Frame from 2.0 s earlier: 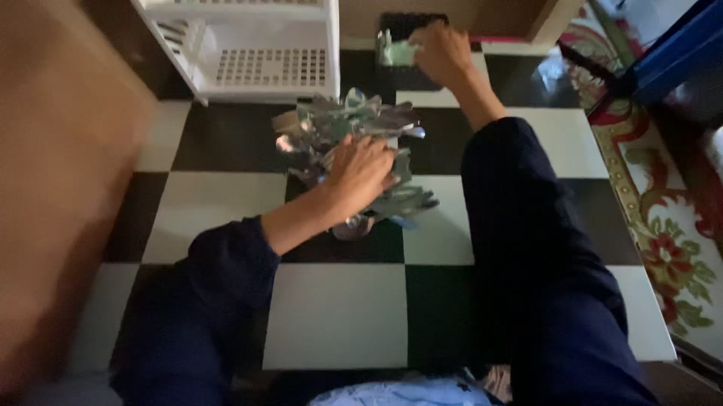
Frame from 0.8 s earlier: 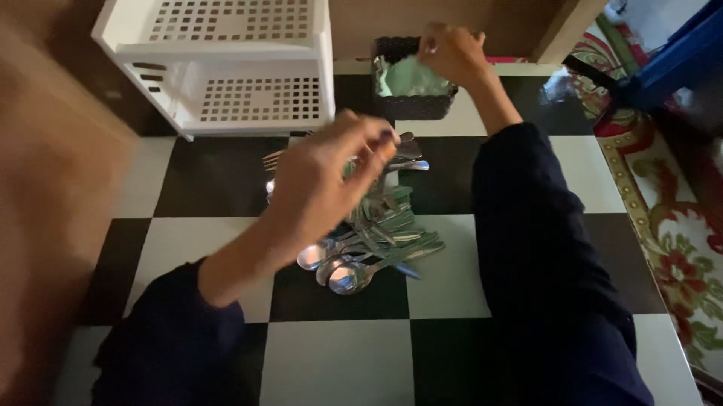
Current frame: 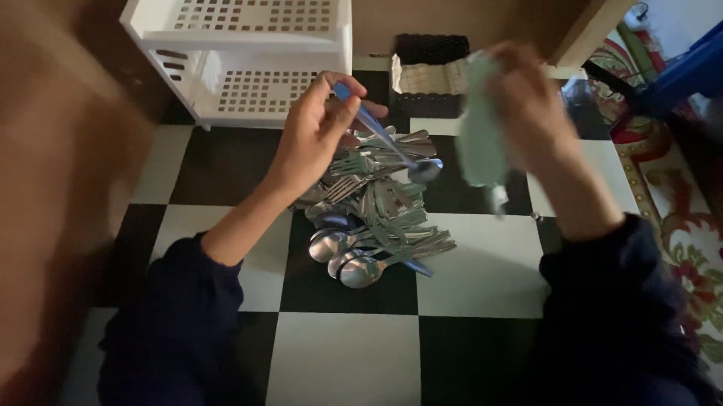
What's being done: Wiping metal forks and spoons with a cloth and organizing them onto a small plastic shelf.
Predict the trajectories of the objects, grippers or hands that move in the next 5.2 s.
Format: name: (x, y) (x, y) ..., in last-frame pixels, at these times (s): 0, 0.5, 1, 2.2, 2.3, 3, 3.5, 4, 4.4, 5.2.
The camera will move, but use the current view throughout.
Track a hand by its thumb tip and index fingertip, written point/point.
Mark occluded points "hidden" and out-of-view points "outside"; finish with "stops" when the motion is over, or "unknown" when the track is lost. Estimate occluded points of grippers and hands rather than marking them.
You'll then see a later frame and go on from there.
light green cloth: (482, 126) (416, 132) (413, 150) (400, 157) (400, 148) (404, 150) (402, 157) (403, 170) (425, 188) (408, 161)
metal spoon: (386, 136) (423, 198) (433, 208) (396, 173) (411, 184) (408, 187) (410, 157) (386, 139) (404, 170) (393, 184)
left hand: (356, 99)/(362, 96) (423, 245)/(425, 232) (426, 251)/(436, 218) (394, 173)/(400, 178) (406, 183)/(417, 189) (406, 184)/(417, 198) (406, 190)/(411, 209) (416, 210)/(414, 224) (387, 171)/(395, 170) (389, 180)/(393, 179)
right hand: (487, 87)/(484, 68) (423, 160)/(420, 142) (433, 133)/(418, 143) (403, 147)/(396, 153) (411, 138)/(401, 142) (417, 130)/(407, 141) (410, 140)/(402, 155) (404, 162)/(396, 173) (422, 181)/(429, 172) (414, 164)/(405, 150)

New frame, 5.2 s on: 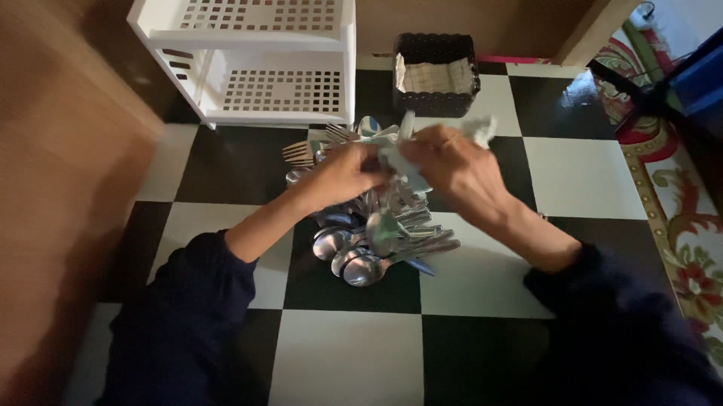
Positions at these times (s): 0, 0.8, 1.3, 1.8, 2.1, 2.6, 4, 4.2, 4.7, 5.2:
light green cloth: (409, 160) (394, 170) (387, 183) (445, 170) (402, 159) (434, 157) (440, 134) (414, 152) (408, 152) (401, 131)
metal spoon: (394, 184) (381, 136) (374, 144) (403, 164) (396, 172) (391, 175) (408, 182) (403, 185) (409, 187) (396, 175)
left hand: (390, 180)/(393, 178) (385, 160)/(386, 151) (378, 145)/(380, 149) (398, 178)/(393, 186) (397, 179)/(401, 198) (389, 179)/(398, 195) (401, 188)/(405, 207) (398, 189)/(401, 206) (407, 196)/(405, 207) (391, 180)/(401, 196)
right hand: (415, 164)/(406, 150) (414, 187)/(409, 162) (421, 213)/(398, 190) (454, 142)/(435, 146) (423, 164)/(416, 134) (458, 151)/(448, 129) (440, 125)/(456, 130) (430, 154)/(417, 138) (427, 138)/(424, 155) (425, 152)/(421, 136)

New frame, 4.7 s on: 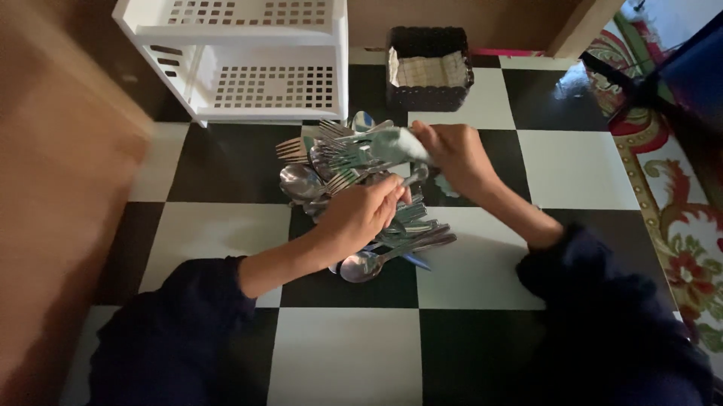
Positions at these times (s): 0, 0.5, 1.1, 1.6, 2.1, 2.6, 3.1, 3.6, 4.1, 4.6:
light green cloth: (402, 147) (394, 125) (383, 141) (403, 138) (393, 141) (404, 137) (410, 111) (408, 133) (413, 122) (427, 119)
metal spoon: (404, 182) (391, 170) (387, 171) (388, 165) (382, 166) (379, 156) (374, 162) (384, 163) (388, 163) (390, 165)
left hand: (402, 191)/(401, 202) (386, 175)/(397, 191) (386, 175)/(391, 187) (372, 182)/(382, 170) (366, 185)/(368, 174) (363, 158)/(367, 151) (369, 174)/(376, 165) (379, 178)/(388, 176) (380, 166)/(386, 178) (371, 174)/(374, 169)
right hand: (421, 131)/(418, 149) (419, 146)/(414, 130) (407, 158)/(406, 147) (424, 138)/(425, 130) (406, 167)/(403, 163) (414, 162)/(412, 156) (423, 144)/(426, 133) (408, 167)/(403, 154) (424, 138)/(422, 131) (414, 172)/(399, 159)

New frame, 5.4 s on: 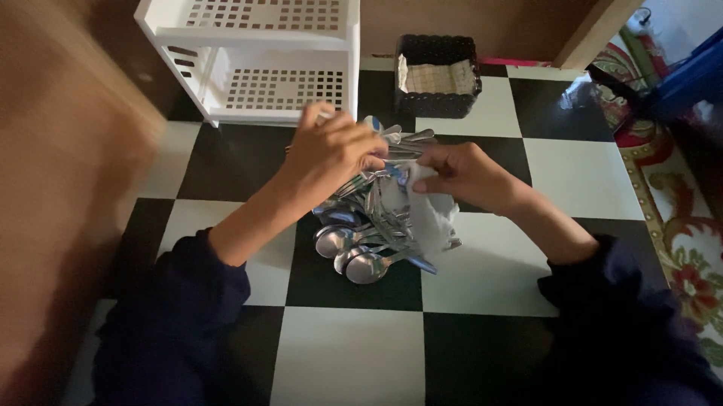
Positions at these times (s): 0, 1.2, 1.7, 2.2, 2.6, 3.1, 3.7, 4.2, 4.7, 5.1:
light green cloth: (430, 210) (421, 184) (425, 160) (449, 185) (463, 179) (416, 199) (414, 195) (410, 190) stops
metal spoon: (395, 161) (403, 161) (417, 184) (404, 188) (385, 177) (309, 103) (276, 77) (295, 73) (282, 73) (280, 62)
left hand: (386, 161)/(382, 147) (399, 183)/(402, 183) (402, 204)/(405, 204) (392, 196)/(394, 199) (360, 172)/(364, 173) (291, 111)/(294, 99) (258, 89)/(261, 81) (282, 73)/(280, 80) (316, 86)/(290, 97) (308, 81)/(309, 72)
right hand: (418, 188)/(417, 181) (432, 168)/(426, 141) (465, 128)/(440, 154) (451, 182)/(440, 174) (470, 176)/(484, 165) (418, 202)/(421, 178) (417, 198)/(418, 180) (407, 195)/(407, 170) stops

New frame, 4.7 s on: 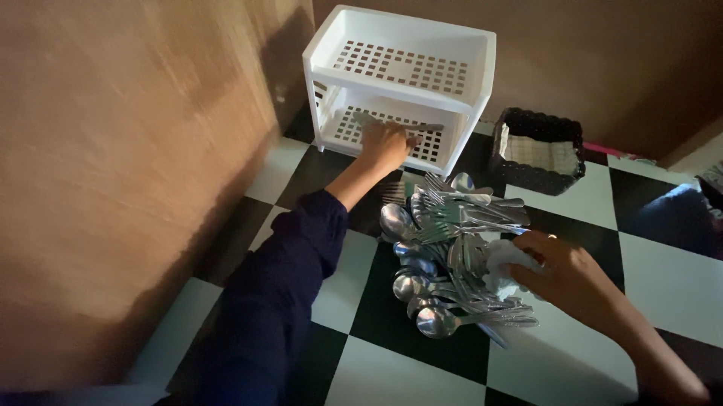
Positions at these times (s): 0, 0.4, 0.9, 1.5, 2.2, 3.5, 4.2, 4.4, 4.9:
light green cloth: (505, 267) (504, 266) (504, 267) (520, 265) (557, 252) (561, 231) (528, 259) (522, 264) (538, 246)
metal spoon: (398, 124) (400, 115) (401, 116) (428, 130) stops
metal fork: hidden hidden hidden hidden hidden (512, 205) (505, 214) (509, 243) (502, 253)
left hand: (422, 140)/(394, 144) (417, 135)/(417, 125) (418, 133)/(407, 115) (474, 228)/(480, 216) (477, 238)/(482, 232) (516, 201)/(505, 194) (504, 219)/(490, 211) (511, 239)/(492, 227) (493, 257)/(478, 264)
right hand: (503, 272)/(507, 247) (501, 269)/(506, 248) (502, 274)/(506, 252) (529, 267)/(534, 242) (564, 249)/(573, 232) (576, 247)/(593, 228) (522, 270)/(520, 244) (534, 275)/(525, 243) (546, 259)/(552, 229)

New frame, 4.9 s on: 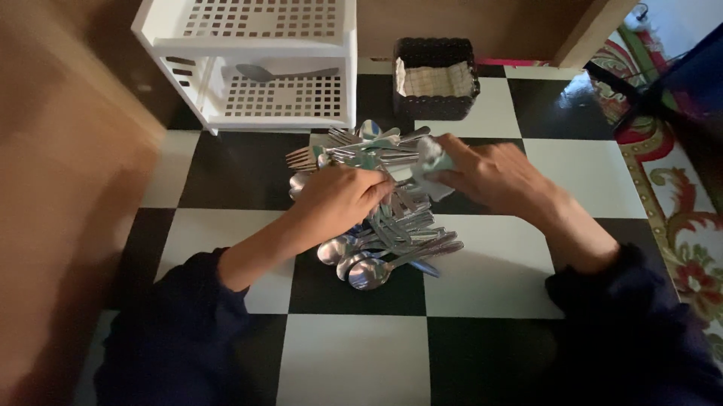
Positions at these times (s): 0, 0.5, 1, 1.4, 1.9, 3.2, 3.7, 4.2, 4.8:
light green cloth: (432, 167) (411, 159) (420, 149) (407, 168) (431, 132) (406, 163) (438, 143) (415, 162) (415, 163)
metal fork: (398, 183) (389, 179) (396, 179) (391, 186) (392, 180) (382, 175) (390, 175) (390, 177) (417, 154)
left hand: (388, 189)/(381, 200) (387, 189)/(386, 195) (391, 193)/(394, 193) (389, 198)/(394, 199) (389, 191)/(392, 198) (382, 182)/(376, 174) (390, 190)/(380, 185) (392, 189)/(386, 181) (396, 193)/(407, 176)
right hand: (441, 177)/(440, 147) (422, 170)/(419, 150) (422, 162)/(429, 144) (411, 172)/(425, 169) (424, 153)/(428, 138) (414, 173)/(416, 153) (444, 140)/(452, 131) (428, 170)/(426, 149) (417, 173)/(408, 165)

